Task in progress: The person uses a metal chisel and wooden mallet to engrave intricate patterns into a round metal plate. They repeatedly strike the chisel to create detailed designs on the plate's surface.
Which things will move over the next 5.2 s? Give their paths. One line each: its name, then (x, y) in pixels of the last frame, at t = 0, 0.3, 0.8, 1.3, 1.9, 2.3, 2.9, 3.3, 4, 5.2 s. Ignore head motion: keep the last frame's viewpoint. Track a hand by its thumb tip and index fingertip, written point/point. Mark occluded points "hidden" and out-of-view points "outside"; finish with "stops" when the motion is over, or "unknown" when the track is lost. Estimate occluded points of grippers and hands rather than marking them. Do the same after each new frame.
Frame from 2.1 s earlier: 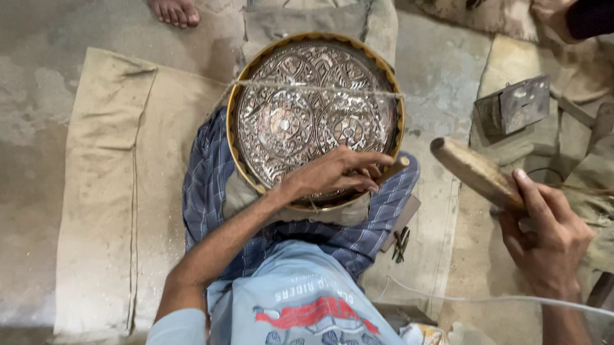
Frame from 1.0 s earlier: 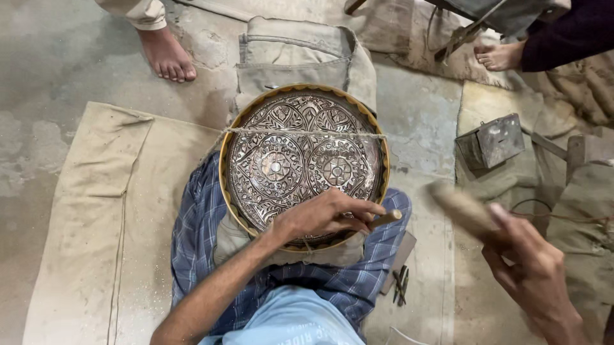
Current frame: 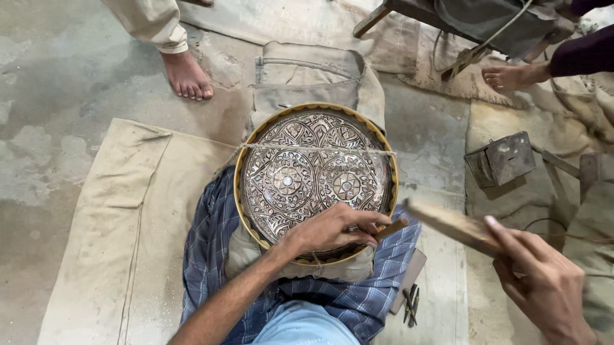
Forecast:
wooden mallet stick: (460, 228) (492, 220) (466, 215) (448, 210) (457, 179) (447, 183) (439, 183) (437, 193) (469, 210) (454, 248)
small engraving chisel: (387, 231) (387, 229) (385, 223) (379, 210) (370, 207) (367, 207) (364, 207) (364, 207) (382, 228) (383, 243)
left hand: (376, 245)/(395, 223) (376, 244)/(393, 220) (375, 240)/(389, 215) (371, 233)/(379, 204) (366, 228)/(368, 200) (365, 228)/(365, 199) (363, 230)/(362, 201) (363, 230)/(362, 201) (371, 246)/(388, 220) (366, 251)/(391, 236)
right hand: (492, 259)/(494, 221) (493, 261)/(497, 218) (487, 257)/(491, 212) (487, 248)/(479, 200) (484, 227)/(466, 179) (491, 229)/(470, 184) (484, 221)/(463, 176) (485, 223)/(465, 178) (492, 255)/(491, 200) (492, 271)/(487, 239)

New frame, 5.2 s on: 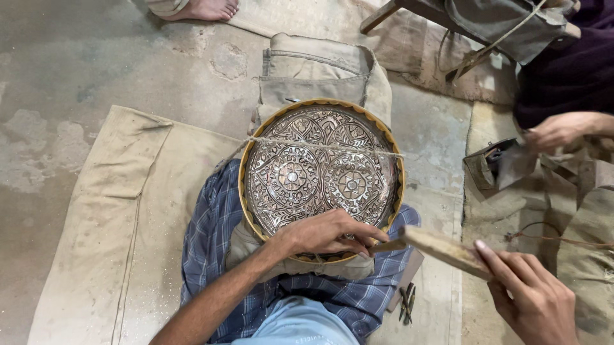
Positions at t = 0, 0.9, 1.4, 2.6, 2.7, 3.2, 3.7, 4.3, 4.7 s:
wooden mallet stick: (453, 253) (446, 241) (446, 239) (446, 221) (453, 209) (432, 214) (429, 205) (426, 210) (431, 215)
small engraving chisel: (383, 247) (381, 235) (380, 234) (370, 221) (369, 220) (360, 217) stops
left hand: (365, 255)/(391, 240) (367, 251)/(387, 227) (367, 251)/(384, 225) (359, 243)/(368, 215) (359, 243)/(367, 215) (355, 239)/(359, 210) (352, 240)/(354, 209) (350, 240)/(352, 211) (352, 245)/(356, 214)
right hand: (490, 277)/(487, 245) (479, 276)/(483, 231) (474, 273)/(475, 232) (473, 260)/(468, 212) (471, 253)/(469, 206) (469, 250)/(450, 197) (469, 241)/(448, 192) (466, 242)/(442, 190) (474, 247)/(456, 196)

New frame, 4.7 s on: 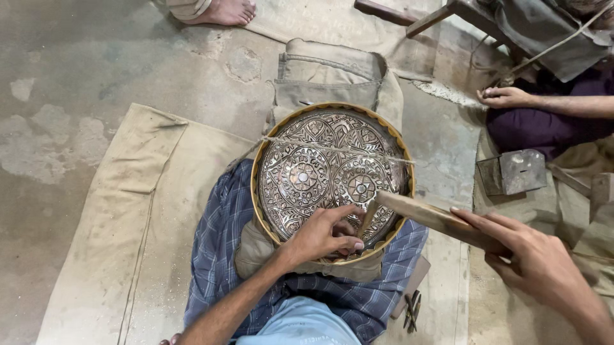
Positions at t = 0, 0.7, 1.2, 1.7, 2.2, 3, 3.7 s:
wooden mallet stick: (441, 220) (477, 251) (482, 271) (477, 269) (444, 265) (471, 263) (475, 255)
small engraving chisel: (366, 220) (382, 241) (382, 253) (382, 254) (380, 250) (382, 247) (380, 243)
left hand: (360, 246)/(365, 216) (364, 255)/(388, 235) (361, 261)/(388, 247) (363, 262)/(389, 248) (361, 259)/(388, 245) (363, 259)/(387, 241) (362, 256)/(381, 235)
right hand: (483, 255)/(467, 202) (491, 285)/(503, 244) (487, 286)/(493, 258) (480, 287)/(496, 256) (477, 288)/(477, 258) (471, 288)/(480, 251) (466, 289)/(479, 249)

